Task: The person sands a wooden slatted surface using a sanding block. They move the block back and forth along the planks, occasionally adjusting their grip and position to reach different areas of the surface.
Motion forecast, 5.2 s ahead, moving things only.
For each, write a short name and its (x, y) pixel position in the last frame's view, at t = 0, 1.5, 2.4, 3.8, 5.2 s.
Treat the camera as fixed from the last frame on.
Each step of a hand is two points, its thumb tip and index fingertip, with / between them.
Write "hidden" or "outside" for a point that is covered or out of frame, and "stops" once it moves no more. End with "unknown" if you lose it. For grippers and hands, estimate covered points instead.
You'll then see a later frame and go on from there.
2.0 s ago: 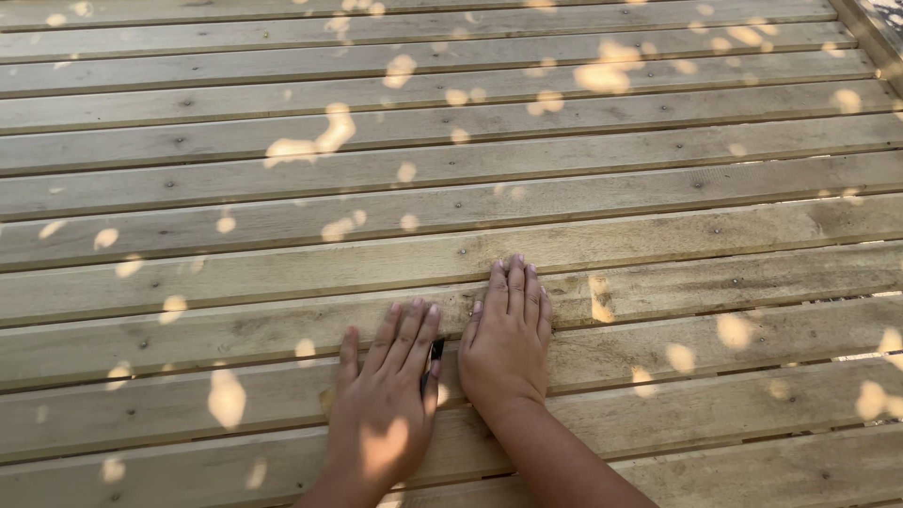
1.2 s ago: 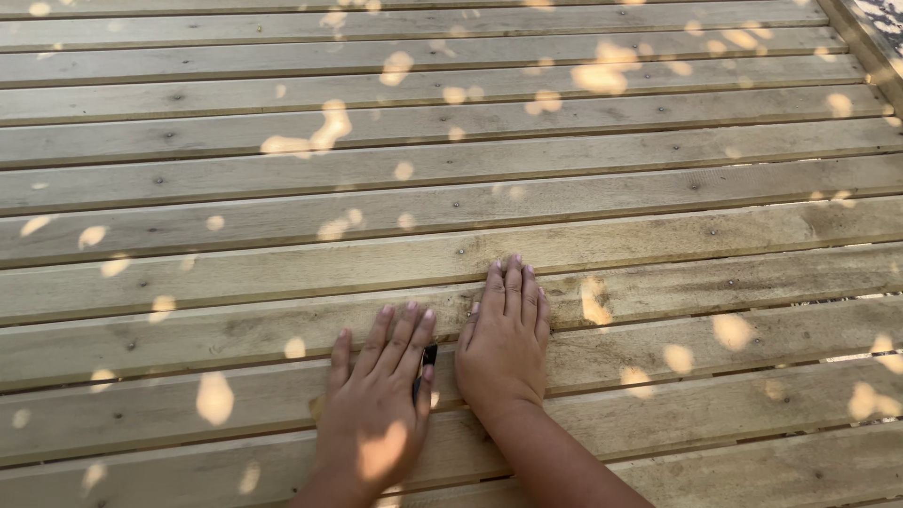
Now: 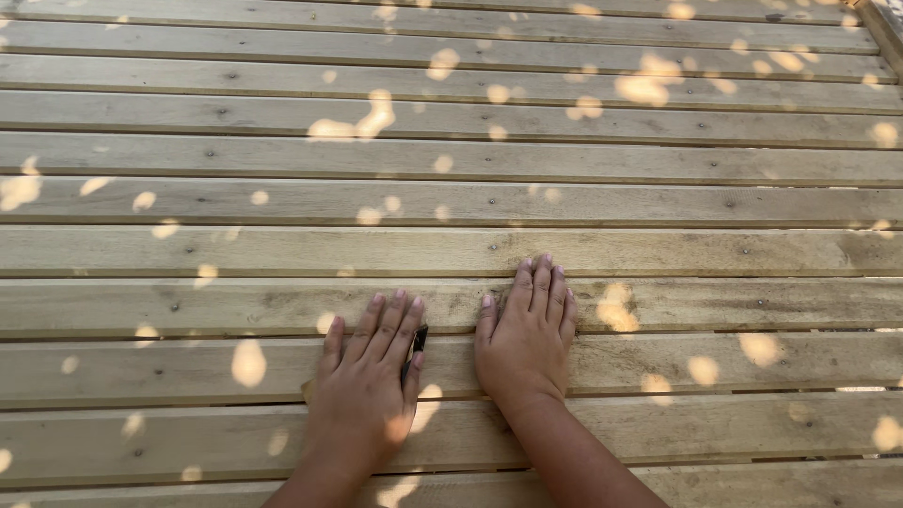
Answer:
folded tan and black sandpaper: (418, 341) (390, 301) (357, 184) (273, 194) (401, 220)
left hand: (423, 350)/(418, 291) (393, 319)/(387, 261) (360, 196)/(343, 158) (279, 206)/(258, 169) (404, 231)/(392, 186)

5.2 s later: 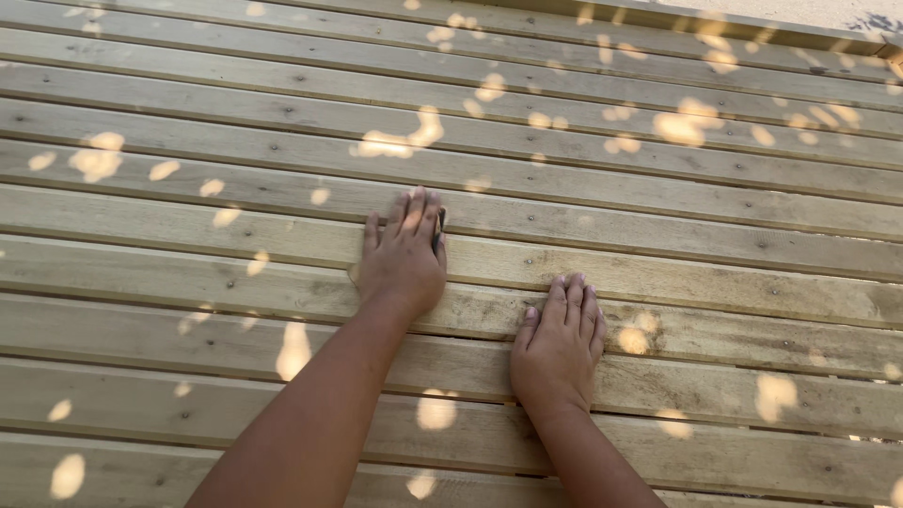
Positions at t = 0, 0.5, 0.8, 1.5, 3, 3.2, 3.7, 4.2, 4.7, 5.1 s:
folded tan and black sandpaper: (437, 229) (519, 310) (527, 238) (534, 212) (508, 268) (255, 246) (521, 259) (526, 268) (245, 226) (557, 269)
left hand: (440, 238)/(432, 196) (519, 329)/(523, 274) (532, 253)/(524, 207) (537, 230)/(529, 185) (506, 286)/(503, 243) (272, 252)/(255, 208) (519, 276)/(516, 231) (527, 276)/(521, 229) (259, 220)/(238, 184) (555, 284)/(555, 241)
right hand: (532, 310)/(564, 276) (562, 329)/(583, 288) (559, 326)/(578, 284) (558, 326)/(577, 284) (572, 320)/(585, 284) (572, 319)/(588, 281) (580, 320)/(594, 280) stops

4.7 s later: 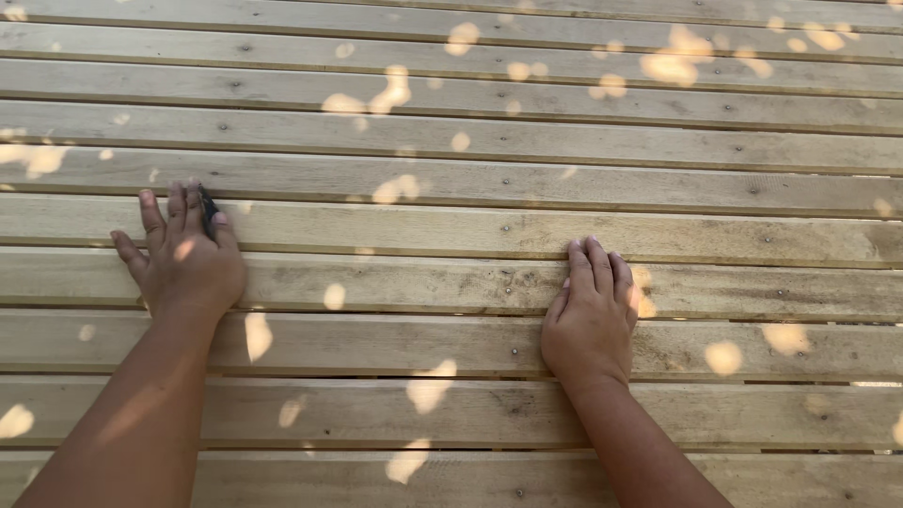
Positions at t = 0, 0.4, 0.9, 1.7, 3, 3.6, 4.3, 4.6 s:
folded tan and black sandpaper: (207, 213) (540, 233) (453, 229) (519, 203) (281, 182) (234, 209) (227, 235) (443, 263)
left hand: (221, 206)/(195, 169) (538, 249)/(536, 203) (453, 229)/(444, 182) (519, 210)/(515, 162) (289, 181)/(267, 140) (249, 211)/(229, 170) (236, 241)/(219, 208) (443, 273)/(429, 224)

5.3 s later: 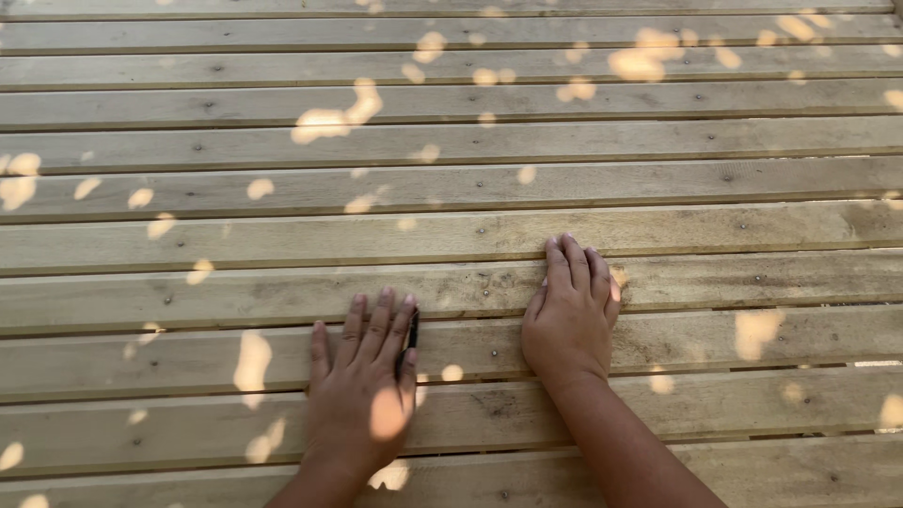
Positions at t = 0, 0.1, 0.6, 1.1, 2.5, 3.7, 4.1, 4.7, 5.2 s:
folded tan and black sandpaper: (411, 334) (478, 268) (474, 394) (462, 231) (484, 250) (472, 183) (469, 355) (459, 387) (430, 221)
left hand: (407, 350)/(401, 292) (476, 290)/(471, 241) (473, 408)/(474, 350) (463, 198)/(477, 195) (428, 364)/(408, 310) (428, 365)/(414, 313) (429, 368)/(418, 311) (413, 375)/(414, 323) (318, 400)/(295, 349)
right hand: (544, 284)/(554, 241) (542, 290)/(554, 244) (540, 287)/(550, 242) (534, 264)/(557, 234) (472, 303)/(483, 247) (462, 222)/(470, 176) (470, 408)/(463, 351) (459, 445)/(453, 385) (424, 272)/(421, 223)

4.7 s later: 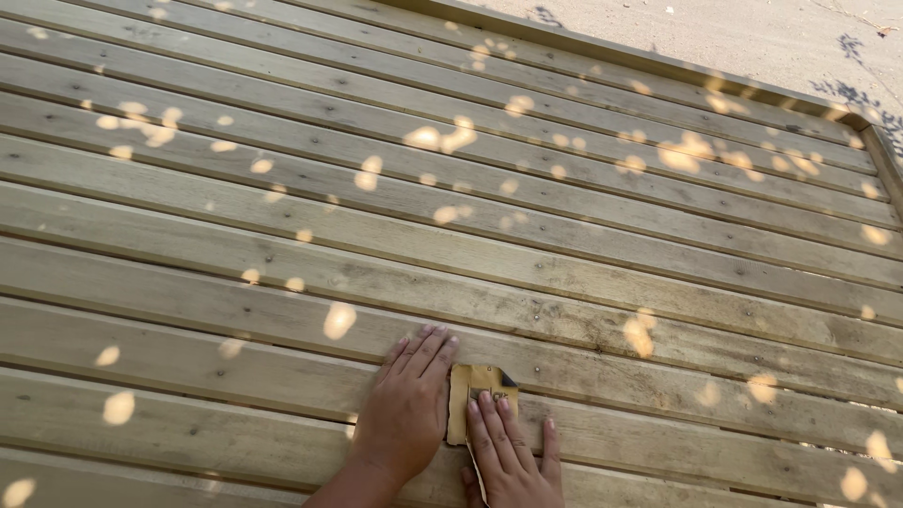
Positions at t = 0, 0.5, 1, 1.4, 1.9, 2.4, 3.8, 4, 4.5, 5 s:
folded tan and black sandpaper: (480, 402) (479, 251) (471, 267) (514, 370) (287, 408) (468, 356) (446, 391) (447, 452) (425, 461) (384, 408)
left hand: (441, 382)/(451, 336) (354, 384)/(344, 334) (354, 384)/(346, 331) (293, 379)/(294, 332) (223, 380)/(205, 345) (224, 374)/(204, 337) (220, 373)/(194, 336) (217, 375)/(192, 338) (222, 375)/(198, 336) (225, 373)/(205, 335)
right hand: (468, 456)/(477, 398) (464, 294)/(469, 252) (461, 311)/(463, 266) (503, 421)/(505, 367) (288, 476)/(277, 416) (454, 406)/(461, 351) (426, 452)/(436, 389) outside/(437, 448) outside/(414, 457) (363, 469)/(368, 404)

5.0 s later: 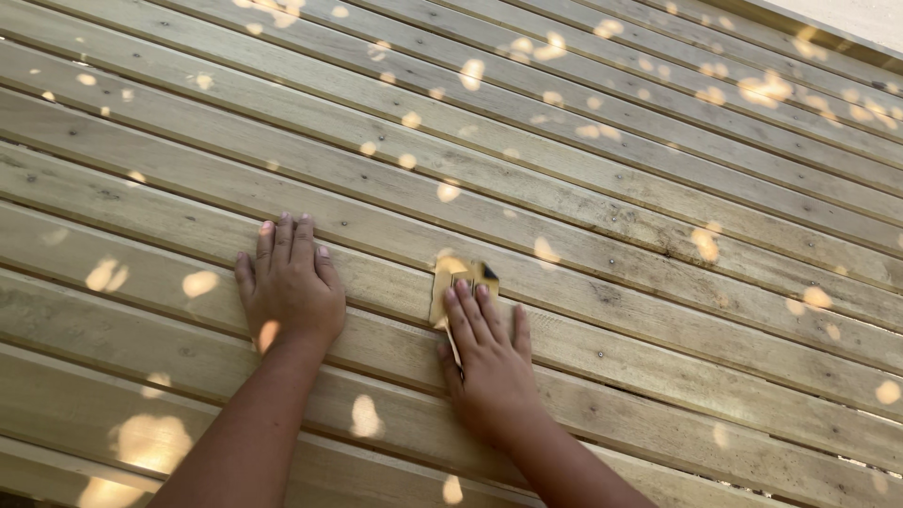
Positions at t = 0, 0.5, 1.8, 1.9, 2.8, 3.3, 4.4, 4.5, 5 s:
folded tan and black sandpaper: (461, 292) (420, 235) (404, 261) (416, 331) (533, 311) (587, 213) (565, 293) (567, 268) (566, 270)
left hand: (320, 250)/(302, 217) (322, 253)/(306, 221) (325, 254)/(307, 220) (325, 254)/(306, 219) (356, 264)/(321, 220) (396, 257)/(373, 211) stops
right hand: (438, 343)/(448, 286) (402, 285)/(410, 237) (391, 309)/(395, 259) (406, 388)/(405, 327) (513, 355)/(528, 307) (558, 247)/(581, 213) (494, 323)/(544, 275) (497, 292)/(546, 249) (494, 300)/(541, 247)

